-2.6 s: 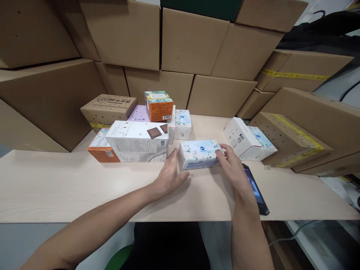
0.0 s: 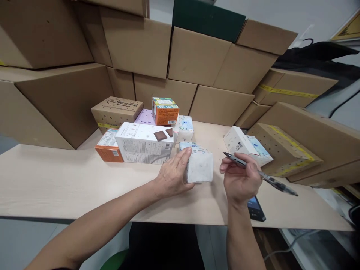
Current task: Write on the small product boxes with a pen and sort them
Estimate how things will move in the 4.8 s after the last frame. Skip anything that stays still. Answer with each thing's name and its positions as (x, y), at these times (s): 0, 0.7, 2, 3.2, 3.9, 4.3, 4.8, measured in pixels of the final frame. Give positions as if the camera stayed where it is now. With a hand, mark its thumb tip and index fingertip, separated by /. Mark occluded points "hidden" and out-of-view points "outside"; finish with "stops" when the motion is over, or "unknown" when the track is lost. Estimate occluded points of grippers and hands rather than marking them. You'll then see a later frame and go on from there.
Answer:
white and blue tissue pack: (196, 162) (194, 156) (195, 155) (197, 156) (198, 158) (197, 149) (184, 146)
black and clear pen: (260, 175) (232, 184) (229, 182) (214, 167) (217, 174) (217, 174) hidden
black handheld scanner phone: (254, 205) (254, 205) (254, 205) (254, 205) (243, 191) (246, 194) (232, 181)
left hand: (192, 178)/(191, 148) (192, 176)/(193, 148) (191, 175)/(192, 148) (187, 172)/(192, 148) (193, 174)/(191, 146) (196, 159)/(189, 133) (202, 179)/(207, 174)
right hand: (248, 163)/(236, 156) (205, 168)/(204, 165) (203, 167)/(199, 165) (208, 165)/(212, 167) (232, 192)/(251, 185) (227, 196)/(252, 182) (205, 182)/(239, 164)

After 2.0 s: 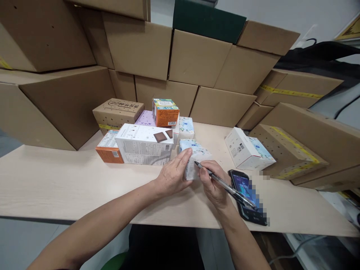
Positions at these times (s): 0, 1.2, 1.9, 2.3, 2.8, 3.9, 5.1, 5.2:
white and blue tissue pack: (195, 157) (198, 158) (198, 160) (198, 151) (182, 147) stops
black and clear pen: (225, 185) (214, 169) (216, 176) (216, 176) hidden hidden hidden hidden
black handheld scanner phone: (247, 197) (247, 197) (243, 193) (242, 194) (223, 176) (211, 154) (205, 161) (205, 161)
left hand: (191, 176)/(191, 149) (188, 174)/(192, 150) (193, 176)/(191, 148) (196, 161)/(189, 135) (202, 180)/(207, 176) (199, 157)/(211, 154) (198, 149)/(204, 154) (197, 149)/(203, 154)
right hand: (203, 169)/(199, 167) (209, 166)/(213, 169) (233, 194)/(253, 187) (228, 198)/(254, 185) (206, 184)/(239, 166) (208, 169)/(227, 148) (200, 171)/(219, 156) (200, 171)/(219, 155)

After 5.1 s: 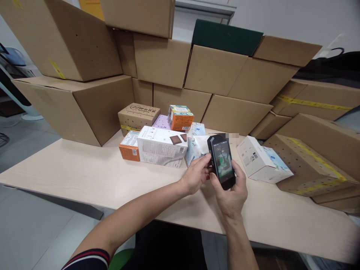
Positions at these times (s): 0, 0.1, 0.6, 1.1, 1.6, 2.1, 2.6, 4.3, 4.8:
white and blue tissue pack: (197, 149) (197, 149) (197, 149) (197, 149) (197, 149) (197, 149) (197, 149) (207, 151) (213, 154)
black handheld scanner phone: (222, 161) (222, 161) (222, 162) (221, 160) (220, 160) (219, 160) (218, 159) (249, 200) (251, 205)
left hand: (212, 153)/(217, 158) (212, 153)/(217, 159) (213, 154)/(217, 158) (210, 152)/(218, 157) (210, 151)/(218, 157) (209, 150)/(217, 156) (207, 150)/(217, 156) (206, 166)/(210, 149) (209, 181)/(217, 155)
right hand: (212, 174)/(232, 161) (212, 174)/(232, 161) (212, 174)/(233, 161) (211, 173)/(234, 159) (211, 172)/(234, 159) (210, 172)/(233, 159) (209, 171)/(231, 158) (241, 202)/(257, 193) (215, 161)/(219, 150)

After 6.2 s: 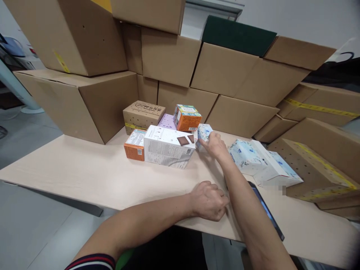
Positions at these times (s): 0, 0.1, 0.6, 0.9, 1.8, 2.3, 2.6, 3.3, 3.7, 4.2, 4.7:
white and blue tissue pack: (204, 137) (204, 136) (214, 165) (218, 164) (211, 164) (207, 165) (207, 165) (209, 168) (208, 168) (209, 168) (212, 171)
black and clear pen: (229, 185) (229, 185) (229, 185) (229, 185) (229, 185) (229, 185) (229, 185) (229, 185) (229, 185) (234, 161) (245, 156)
left hand: (222, 207)/(219, 203) (222, 205)/(219, 202) (224, 204)/(225, 202) (221, 181)/(223, 175) (214, 177)/(209, 180) (217, 192)/(209, 191) (217, 190)/(212, 186) (223, 200)/(217, 199) (226, 203)/(220, 202) (226, 188)/(227, 180) (215, 184)/(217, 154)
right hand: (201, 139)/(207, 136) (203, 140)/(211, 135) (227, 168)/(226, 151) (230, 163)/(229, 150) (227, 160)/(226, 165) (222, 155)/(219, 154) (219, 160)/(219, 157) (228, 158)/(225, 159) (232, 161)/(228, 163) (227, 170)/(229, 171) (236, 160)/(241, 160)

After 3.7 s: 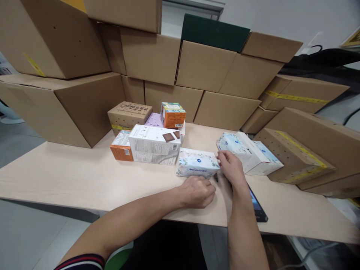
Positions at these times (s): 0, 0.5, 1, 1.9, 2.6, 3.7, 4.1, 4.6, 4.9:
white and blue tissue pack: (197, 163) (198, 162) (201, 165) (213, 162) (210, 159) (210, 154) stops
black and clear pen: (216, 177) (219, 153) (228, 147) (272, 172) (249, 170) (216, 180) (213, 177) stops
black handheld scanner phone: (255, 202) (255, 202) (255, 202) (255, 202) (255, 202) (255, 202) (239, 190) stops
left hand: (213, 193)/(209, 193) (212, 179)/(213, 171) (203, 176)/(203, 148) (204, 173)/(203, 148) (203, 169)/(202, 148) (207, 165)/(198, 143) (205, 165)/(196, 142) stops
right hand: (218, 154)/(215, 156) (215, 163)/(217, 164) (222, 152)/(226, 152) (257, 155)/(254, 154) (224, 156)/(222, 157) (209, 169)/(210, 170) (230, 177)/(243, 171) (233, 191)/(249, 182) (227, 179)/(243, 175)

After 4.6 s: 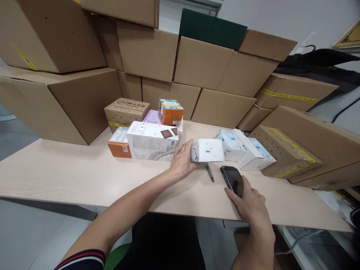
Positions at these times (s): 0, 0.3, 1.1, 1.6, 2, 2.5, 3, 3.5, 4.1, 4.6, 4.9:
white and blue tissue pack: (207, 151) (207, 151) (206, 150) (200, 142) (190, 135) stops
black handheld scanner phone: (235, 184) (234, 184) (235, 184) (236, 184) (237, 169) (216, 141) (215, 140) (220, 140) (214, 141) (214, 143) (229, 153)
left hand: (202, 162)/(193, 140) (201, 162)/(193, 140) (201, 162)/(193, 140) (196, 153)/(188, 136) (193, 155)/(186, 138) (199, 140)/(210, 142) (196, 140)/(206, 139) (195, 140)/(206, 141) (195, 139)/(204, 141) (195, 140)/(205, 143) (198, 144)/(202, 147)
right hand: (228, 185)/(243, 177) (223, 174)/(238, 171) (223, 173)/(238, 178) (232, 189)/(250, 181) (226, 178)/(254, 165) (206, 154)/(237, 135) (199, 155)/(224, 142) (197, 156)/(222, 143) (196, 155)/(221, 142) (196, 156)/(224, 144) (213, 165)/(245, 156)

